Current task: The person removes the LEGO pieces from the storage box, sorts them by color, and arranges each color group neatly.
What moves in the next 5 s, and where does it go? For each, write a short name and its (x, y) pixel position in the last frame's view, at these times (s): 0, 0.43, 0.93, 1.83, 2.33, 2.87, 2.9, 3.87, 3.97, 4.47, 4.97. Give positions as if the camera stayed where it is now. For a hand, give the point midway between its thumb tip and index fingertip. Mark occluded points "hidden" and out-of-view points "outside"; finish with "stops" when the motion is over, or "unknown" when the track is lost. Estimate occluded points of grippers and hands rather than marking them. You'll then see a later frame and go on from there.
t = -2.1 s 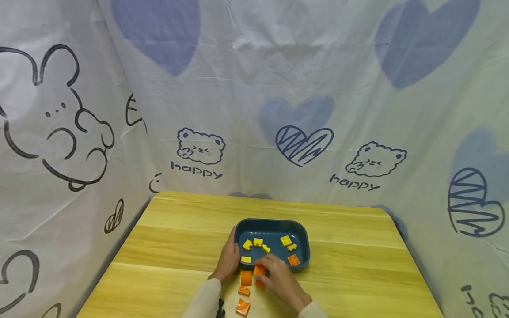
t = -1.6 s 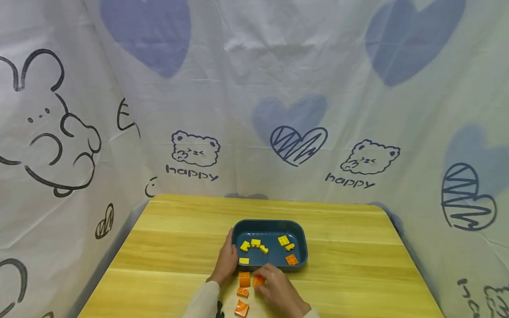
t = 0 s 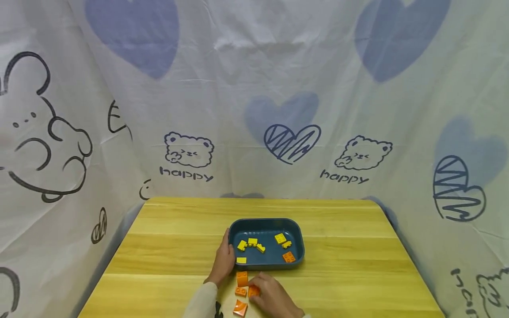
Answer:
right hand: (247, 285) (247, 290) (247, 295) (247, 295) (250, 289) (252, 270) (252, 269) (262, 243) (263, 242) (272, 239) (275, 239)

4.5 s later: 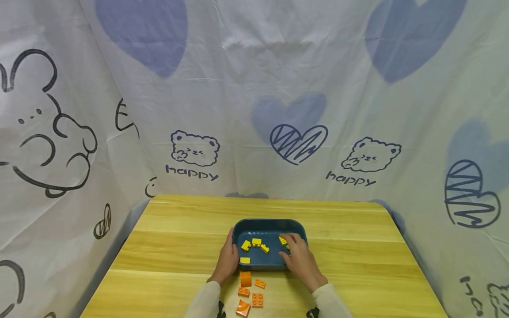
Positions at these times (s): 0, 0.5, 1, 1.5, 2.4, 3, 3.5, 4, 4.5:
orange LEGO brick: hidden hidden hidden hidden hidden (287, 255) (285, 251) (284, 243) (283, 240)
right hand: (276, 239) (279, 239) (281, 244) (283, 249) (283, 251) (283, 249) (282, 246) (279, 238) (278, 237)

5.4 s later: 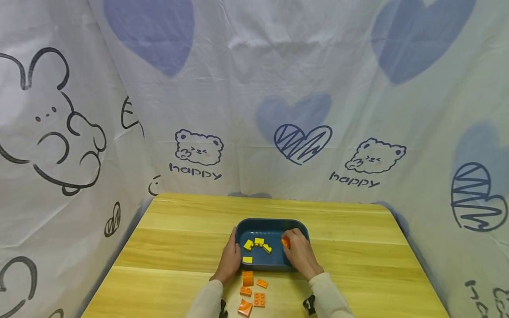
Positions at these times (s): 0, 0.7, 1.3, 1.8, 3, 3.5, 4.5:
orange LEGO brick: (285, 242) (283, 243) (280, 248) (274, 263) (270, 284) (265, 297) (259, 313)
right hand: (280, 239) (277, 239) (274, 244) (267, 258) (263, 279) (259, 291) (251, 308)

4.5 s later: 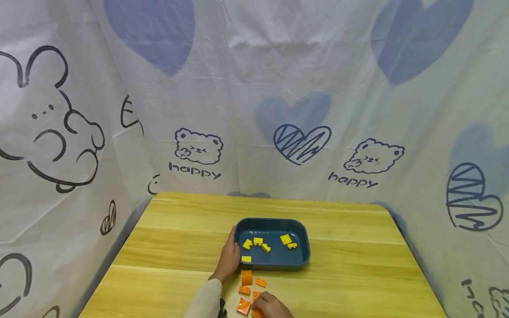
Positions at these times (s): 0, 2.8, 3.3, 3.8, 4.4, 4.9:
right hand: (249, 307) (243, 311) (249, 302) (245, 287) (251, 270) (253, 266)

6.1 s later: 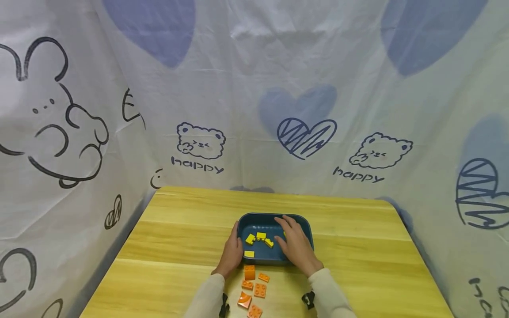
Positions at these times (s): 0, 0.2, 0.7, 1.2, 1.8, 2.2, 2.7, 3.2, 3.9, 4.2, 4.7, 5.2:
yellow LEGO brick: (285, 233) (285, 233) (285, 233) (285, 233) (285, 233) (286, 234) (287, 237) (286, 233) (286, 223) (288, 219) (293, 221) (299, 233)
right hand: (272, 224) (272, 223) (274, 226) (276, 227) (280, 229) (282, 232) (283, 234) (282, 229) (281, 218) (283, 216) (287, 218) (291, 229)

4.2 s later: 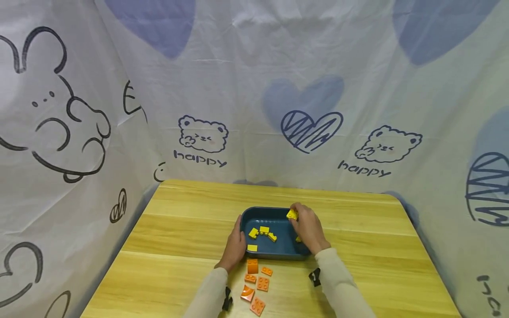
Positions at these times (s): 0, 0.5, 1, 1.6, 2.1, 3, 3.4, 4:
yellow LEGO brick: (292, 215) (297, 217) (302, 229) (292, 259) (290, 276) (289, 278) (288, 284) (288, 285)
right hand: (286, 211) (291, 213) (295, 225) (286, 254) (283, 270) (284, 276) (284, 282) (283, 283)

